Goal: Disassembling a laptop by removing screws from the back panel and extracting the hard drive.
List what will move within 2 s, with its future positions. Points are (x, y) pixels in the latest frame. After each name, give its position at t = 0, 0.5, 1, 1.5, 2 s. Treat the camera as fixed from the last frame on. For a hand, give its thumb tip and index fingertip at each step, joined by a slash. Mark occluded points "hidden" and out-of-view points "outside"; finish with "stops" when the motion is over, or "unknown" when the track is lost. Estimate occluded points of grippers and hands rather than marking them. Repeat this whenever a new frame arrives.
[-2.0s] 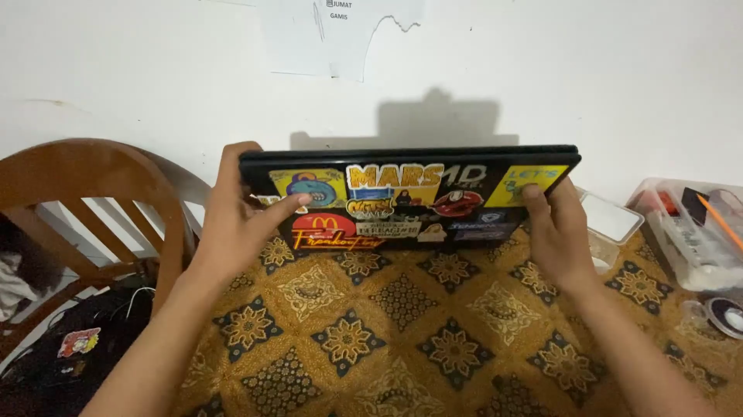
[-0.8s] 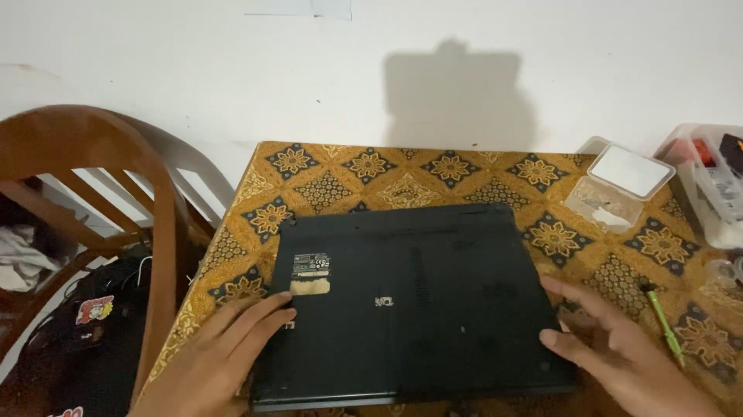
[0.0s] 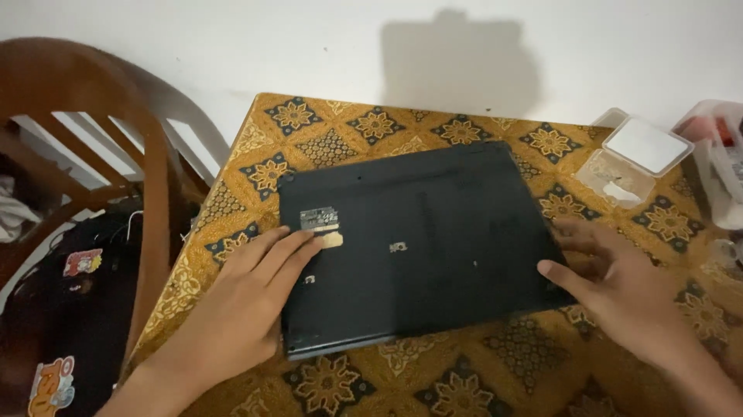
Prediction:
black laptop with stickers on its lid: (418, 246) (409, 243) (397, 256) (401, 255) (403, 254)
green precision screwdriver: (667, 300) (667, 300) (660, 295) (701, 167) (644, 199)
left hand: (291, 318)/(320, 243) (274, 262)/(313, 218) (292, 232)/(310, 212) (296, 202)/(297, 185) (296, 198)/(297, 181)
right hand: (536, 256)/(551, 219) (535, 294)/(558, 231) (662, 317)/(680, 323) (650, 180)/(700, 169) (617, 200)/(620, 189)

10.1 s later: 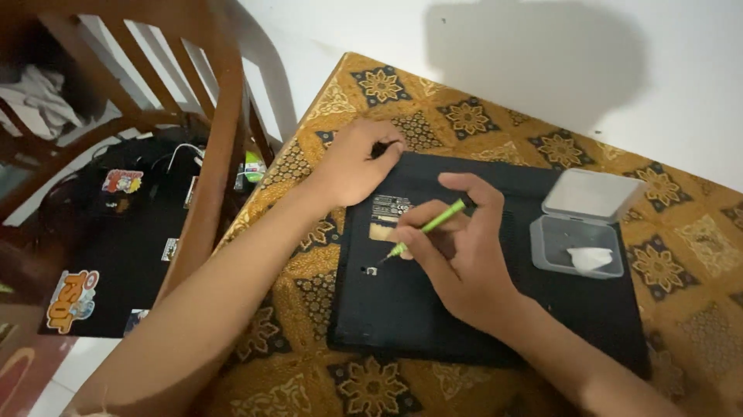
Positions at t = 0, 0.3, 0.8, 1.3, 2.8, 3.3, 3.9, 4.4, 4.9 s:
green precision screwdriver: (425, 229) (414, 242) (403, 258) (384, 273) (408, 246) (405, 244) (391, 251) (378, 258) (381, 255)
left hand: (401, 143)/(402, 159) (397, 139)/(390, 160) (396, 139)/(387, 164) (402, 135)/(398, 160) (401, 136)/(388, 166) (397, 140)/(393, 163) (396, 141)/(385, 163) (396, 139)/(396, 161) (397, 140)/(393, 164)
right hand: (406, 236)/(436, 185) (392, 253)/(411, 212) (380, 270)/(388, 249) (370, 284)/(381, 277) (394, 267)/(390, 261) (395, 266)/(416, 193) (363, 275)/(358, 227) (373, 274)/(373, 228) (380, 269)/(369, 235)

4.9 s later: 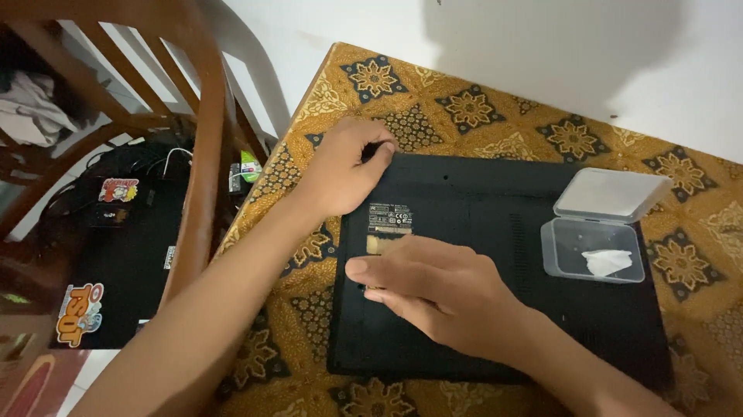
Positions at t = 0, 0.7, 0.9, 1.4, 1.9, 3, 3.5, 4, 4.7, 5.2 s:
right hand: (376, 291)/(359, 261) (372, 293)/(372, 240) (382, 288)/(370, 245) (375, 297)/(374, 243) (379, 288)/(371, 244) (372, 292)/(384, 245) (372, 298)/(381, 256) (384, 291)/(387, 240) (376, 290)/(384, 247) (373, 288)/(379, 250)

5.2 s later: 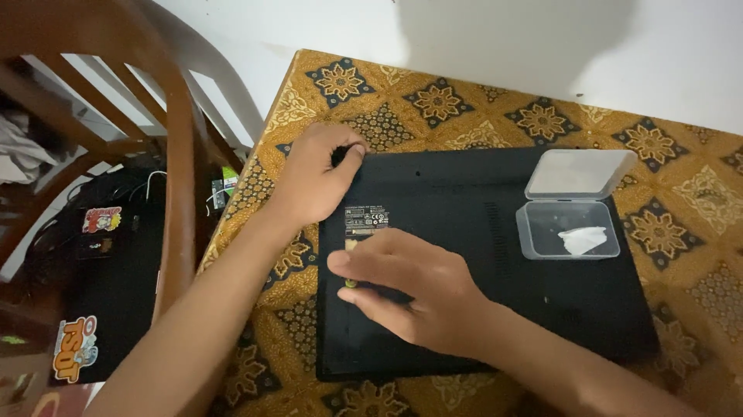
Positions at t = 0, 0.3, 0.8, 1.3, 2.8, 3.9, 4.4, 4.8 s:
green precision screwdriver: (351, 281) (352, 274) (354, 268) (358, 258) (502, 278) (490, 278) (491, 275) (486, 279)
right hand: (347, 293)/(342, 256) (346, 292)/(341, 246) (361, 282)/(353, 231) (363, 276)/(356, 219) (489, 283)/(496, 259) (477, 297)/(530, 251) (488, 294)/(527, 243) (485, 297)/(520, 258)

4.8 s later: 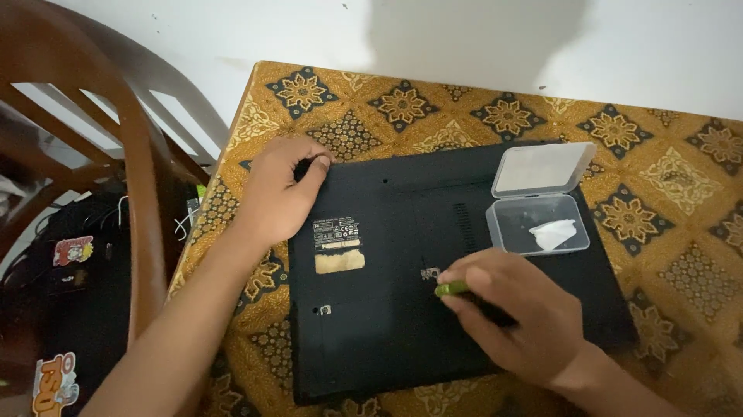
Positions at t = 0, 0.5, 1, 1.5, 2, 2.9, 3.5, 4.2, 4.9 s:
left hand: (323, 157)/(336, 166) (323, 156)/(336, 166) (324, 155)/(333, 171) (386, 236)/(405, 222) (442, 291)/(460, 282) (445, 304)/(468, 268) (448, 303)/(457, 283) (461, 308)/(437, 281) (434, 296)/(457, 276)
right hand: (456, 304)/(480, 265) (449, 305)/(487, 255) (448, 301)/(480, 253) (506, 301)/(477, 265) (521, 300)/(483, 258) (519, 305)/(478, 260) (515, 302)/(476, 261) stops

